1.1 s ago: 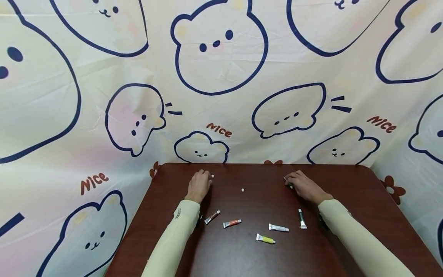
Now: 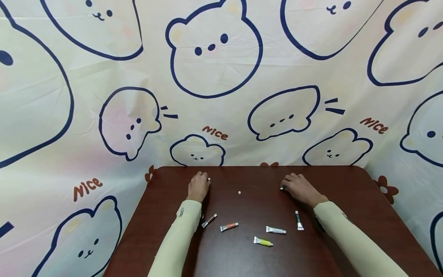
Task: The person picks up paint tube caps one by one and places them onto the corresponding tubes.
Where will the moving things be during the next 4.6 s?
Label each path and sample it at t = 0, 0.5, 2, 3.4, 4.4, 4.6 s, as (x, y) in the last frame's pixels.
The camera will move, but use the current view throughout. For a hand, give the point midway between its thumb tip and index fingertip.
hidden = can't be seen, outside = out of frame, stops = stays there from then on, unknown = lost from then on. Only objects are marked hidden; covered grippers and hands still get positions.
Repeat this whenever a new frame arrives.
green paint tube: (284, 188) (281, 189) (273, 199) (268, 205) (264, 208) (263, 209)
small white cap: (209, 179) (209, 179) (215, 189) (237, 201) (249, 210) (251, 210)
left hand: (204, 181) (204, 180) (212, 189) (232, 202) (245, 210) (247, 210)
right hand: (280, 188) (277, 190) (268, 200) (263, 207) (259, 210) (259, 211)

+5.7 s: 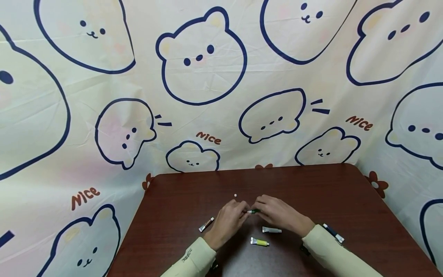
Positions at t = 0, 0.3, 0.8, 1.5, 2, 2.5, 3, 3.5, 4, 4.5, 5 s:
green paint tube: (255, 211) (255, 210) (255, 210) (255, 210) (255, 210) (256, 210) (257, 213) (263, 214) (272, 220) (284, 228) (294, 240)
small white cap: (249, 212) (249, 211) (250, 211) (250, 211) (250, 211) (251, 211) (252, 214) (257, 214) (266, 220) (277, 228) (286, 238)
left hand: (245, 213) (246, 212) (246, 212) (245, 212) (245, 211) (246, 212) (247, 216) (245, 215) (239, 208) (234, 204) (231, 200)
right hand: (251, 214) (250, 214) (250, 213) (250, 213) (250, 212) (251, 213) (251, 215) (257, 216) (266, 223) (277, 231) (285, 241)

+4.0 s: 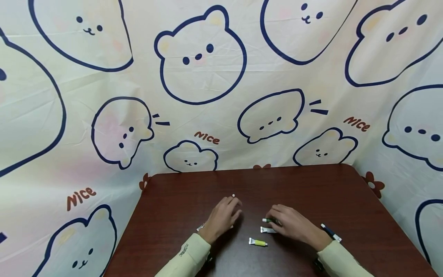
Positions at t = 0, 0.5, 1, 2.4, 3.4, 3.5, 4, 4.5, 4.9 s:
green paint tube: (271, 220) (282, 229) (292, 240) (302, 250) hidden hidden hidden hidden hidden
small white cap: (264, 220) (276, 228) (284, 238) (293, 248) hidden hidden hidden hidden hidden
small white cap: (233, 195) (233, 195) (233, 195) (234, 195) (232, 201) (231, 201) (233, 204) (233, 209) (233, 212)
left hand: (237, 208) (232, 204) (229, 200) (229, 196) (228, 202) (228, 203) (229, 205) (229, 211) (229, 214)
right hand: (265, 223) (275, 231) (283, 241) (291, 250) (262, 243) (260, 244) (256, 246) (252, 244) (251, 243)

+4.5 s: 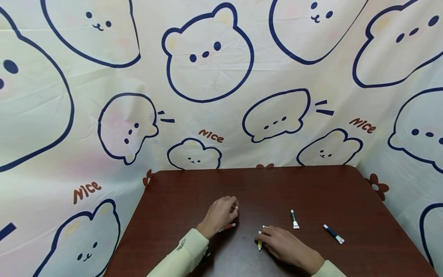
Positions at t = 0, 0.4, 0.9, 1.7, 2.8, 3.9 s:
yellow paint tube: (260, 242) (259, 243) (257, 243) (260, 229) (261, 224) (262, 224)
small white cap: (237, 208) (237, 210) (237, 214) (241, 219) (249, 224) (257, 225)
left hand: (232, 209) (232, 212) (233, 215) (236, 220) (246, 225) (251, 226)
right hand: (254, 242) (254, 242) (253, 242) (257, 230) stops

